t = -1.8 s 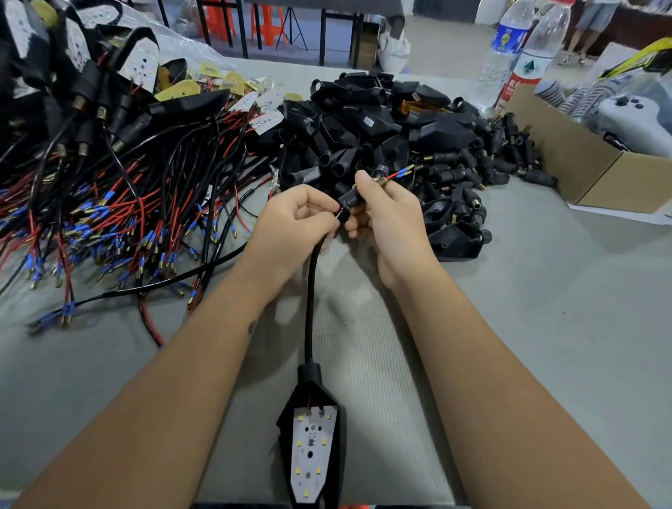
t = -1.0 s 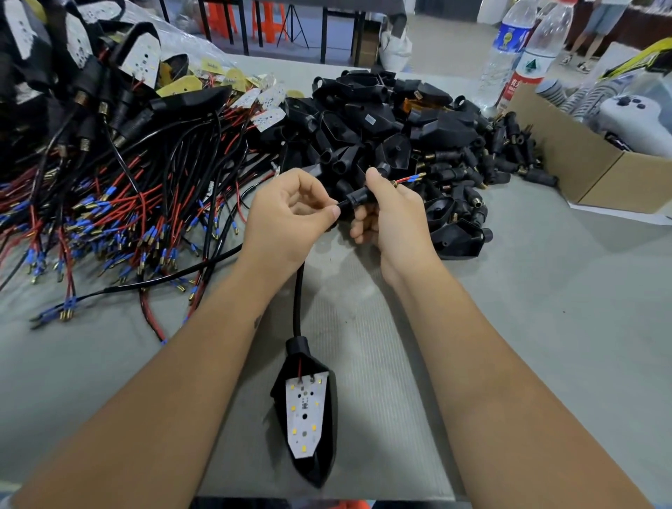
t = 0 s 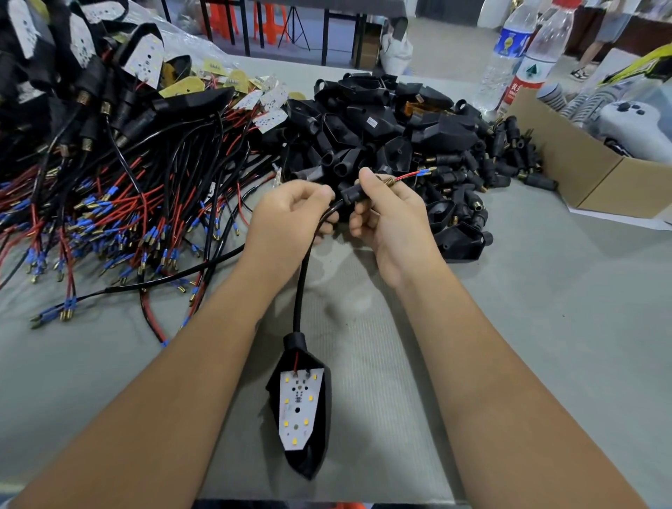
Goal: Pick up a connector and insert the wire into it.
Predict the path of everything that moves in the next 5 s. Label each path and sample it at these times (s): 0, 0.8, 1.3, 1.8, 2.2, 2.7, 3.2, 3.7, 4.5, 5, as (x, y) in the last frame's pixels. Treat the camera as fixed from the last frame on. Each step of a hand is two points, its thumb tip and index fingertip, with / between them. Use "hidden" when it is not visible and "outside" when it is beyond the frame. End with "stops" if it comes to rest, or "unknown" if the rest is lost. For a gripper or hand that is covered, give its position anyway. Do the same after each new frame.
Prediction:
black mirror housing with LED panel and cable: (299, 406) (296, 377) (293, 378) (292, 348) (292, 343) (296, 322) (299, 317) (280, 358) (302, 303) (293, 277)
black cylindrical connector: (355, 193) (364, 191) (356, 197) (374, 190) (357, 203) (371, 194) (364, 193) (349, 208) (344, 215) (342, 210)
left hand: (326, 189)/(337, 200) (336, 198)/(346, 227) (341, 203)/(349, 228) (340, 214)/(350, 235) (343, 210)/(349, 229) (344, 209)/(356, 232) (339, 207)/(352, 225) (350, 208)/(359, 218) (348, 216)/(351, 233) (346, 237)/(350, 204)
right hand: (359, 172)/(357, 189) (370, 167)/(366, 188) (352, 175)/(356, 200) (378, 167)/(372, 190) (353, 180)/(364, 204) (376, 169)/(371, 193) (388, 162)/(355, 179) (363, 179)/(354, 194) (377, 175)/(366, 188) (406, 167)/(391, 178)

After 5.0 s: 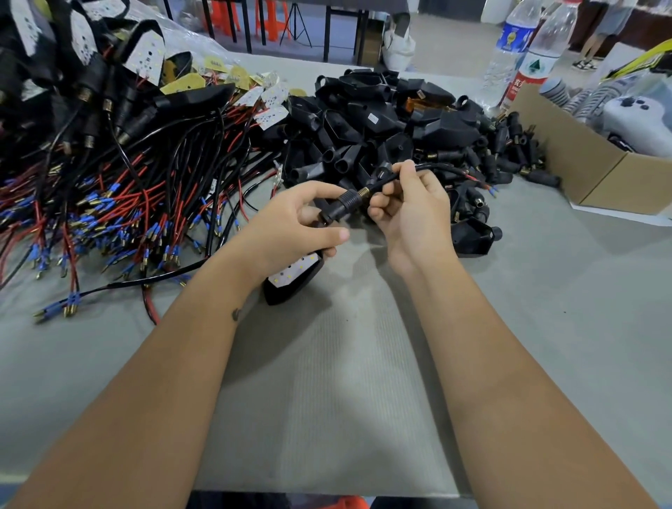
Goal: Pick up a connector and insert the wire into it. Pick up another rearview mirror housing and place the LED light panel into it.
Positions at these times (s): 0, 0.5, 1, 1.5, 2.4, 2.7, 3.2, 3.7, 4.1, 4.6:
black mirror housing with LED panel and cable: (293, 273) (292, 260) (286, 202) (255, 161) (136, 87) outside outside outside stops
black cylindrical connector: (342, 206) (345, 199) (349, 174) (328, 155) (143, 142) hidden hidden hidden hidden hidden
white LED panel with wire: hidden hidden hidden hidden hidden hidden hidden (261, 166) (269, 171) (281, 146)
left hand: (347, 233)/(351, 200) (328, 195)/(334, 185) (254, 156)/(302, 174) (284, 177)/(304, 167) (141, 83)/(158, 83) outside (53, 43)/outside (201, 106)/(219, 105) (274, 205)/(258, 229) (286, 183)/(289, 194)
right hand: (406, 163)/(391, 175) (347, 216)/(331, 182) (366, 188)/(360, 159) (344, 170)/(342, 140) (149, 204)/(145, 205) (10, 131)/(50, 114) (167, 183)/(163, 186) (209, 216)/(202, 225) (291, 228)/(291, 236) (284, 215)/(290, 236)

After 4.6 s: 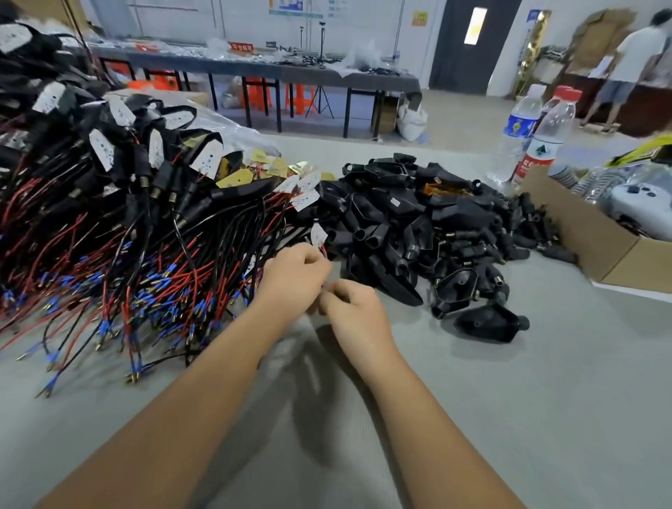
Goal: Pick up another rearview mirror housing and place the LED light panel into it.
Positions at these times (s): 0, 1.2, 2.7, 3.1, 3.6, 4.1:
white LED panel with wire: (318, 235) (505, 262) hidden hidden (522, 293) hidden
left hand: (319, 264)/(322, 274) (362, 273)/(367, 275) (355, 273)/(368, 253) (357, 264)/(349, 248) (353, 268)/(348, 248) (361, 274)/(360, 254)
right hand: (318, 296)/(322, 314) (403, 266)/(389, 266) (410, 261)/(406, 262) (409, 258)/(406, 260) (387, 271)/(386, 269) (399, 267)/(392, 266)

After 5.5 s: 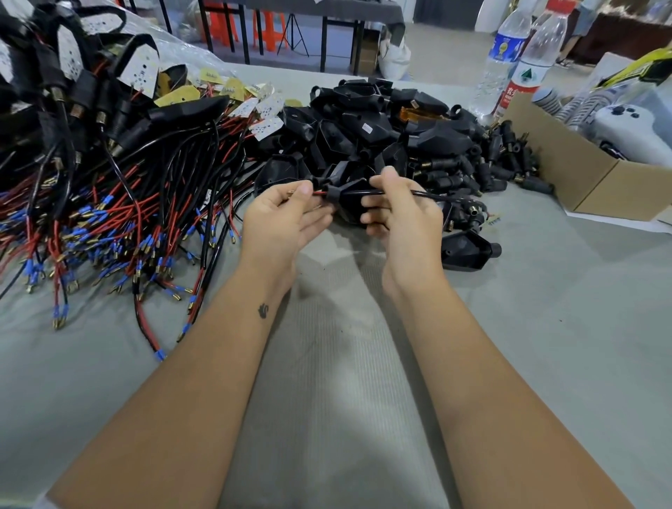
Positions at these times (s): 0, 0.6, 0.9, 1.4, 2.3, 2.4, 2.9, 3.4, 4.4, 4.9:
white LED panel with wire: (491, 220) (510, 218) (506, 191) (467, 178) (406, 169) (409, 173) (445, 167) (417, 149) (367, 174) (320, 189)
black mirror housing shell: (359, 196) (372, 204) (372, 232) (363, 246) (354, 235) (357, 233) (361, 229) (352, 228) (350, 218) (325, 202)
left hand: (305, 186)/(312, 187) (302, 180)/(326, 199) (353, 205)/(370, 226) (372, 236)/(387, 238) (361, 231)/(377, 228) (357, 242)/(378, 230) (369, 241)/(382, 231) (348, 231)/(371, 224) (346, 224)/(373, 211) (324, 186)/(342, 191)
right hand: (381, 174)/(368, 187) (400, 185)/(396, 185) (392, 196)/(382, 186) (364, 212)/(343, 201) (363, 196)/(366, 202) (374, 185)/(362, 196) (380, 188)/(380, 199) (388, 172)/(374, 176) (360, 190)/(358, 213) (330, 200)/(329, 208)

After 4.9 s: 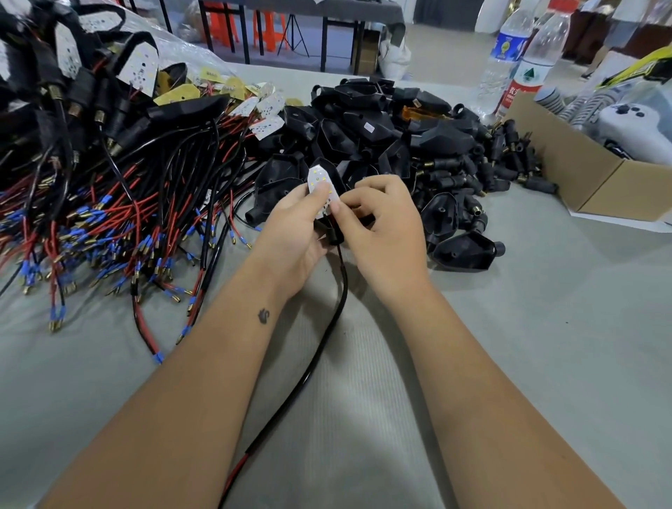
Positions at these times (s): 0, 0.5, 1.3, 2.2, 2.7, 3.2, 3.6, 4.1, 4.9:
white LED panel with wire: (321, 189) (335, 198) (395, 196) (416, 197) (403, 198) (404, 208) (371, 209) (323, 270) (317, 288)
black mirror housing shell: (327, 202) (336, 201) (398, 202) (416, 203) (405, 204) (403, 213) (373, 209) (325, 272) (328, 289)
left hand: (326, 186)/(344, 191) (343, 204)/(342, 179) (330, 190)/(368, 196) (403, 230)/(417, 203) (373, 217)/(398, 200) (352, 187)/(384, 220) (294, 174)/(325, 179) (274, 174)/(308, 177) (292, 183)/(321, 195)
right hand: (332, 200)/(331, 208) (355, 194)/(348, 191) (413, 177)/(412, 178) (423, 186)/(419, 184) (415, 188)/(412, 192) (409, 197)/(408, 201) (381, 198)/(383, 194) (324, 268)/(334, 249) (472, 191)/(477, 193)

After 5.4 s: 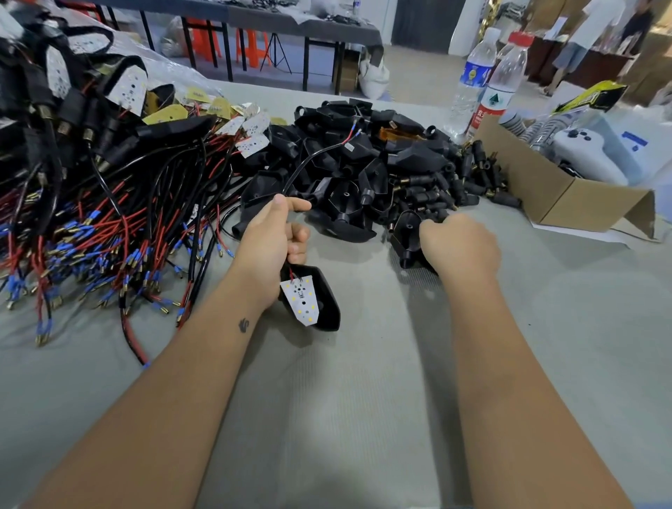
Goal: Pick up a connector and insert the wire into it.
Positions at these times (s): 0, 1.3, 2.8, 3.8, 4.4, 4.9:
white LED panel with wire: (301, 299) (310, 310) (349, 384) (355, 409) (357, 437) (352, 430)
black mirror housing shell: (313, 298) (322, 315) (365, 375) (366, 396) (366, 411) (366, 411)
black cylindrical connector: hidden (359, 217) (339, 248) (374, 236) (356, 246) hidden
left hand: (278, 196)/(309, 208) (319, 202)/(329, 234) (295, 213)/(313, 198) (339, 226)/(351, 232) (324, 241)/(344, 236) (324, 221)/(334, 226)
right hand: (435, 228)/(438, 245) (366, 182)/(354, 194) (329, 213)/(320, 224) (372, 196)/(363, 199) (344, 207)/(333, 211) (338, 209)/(333, 215)

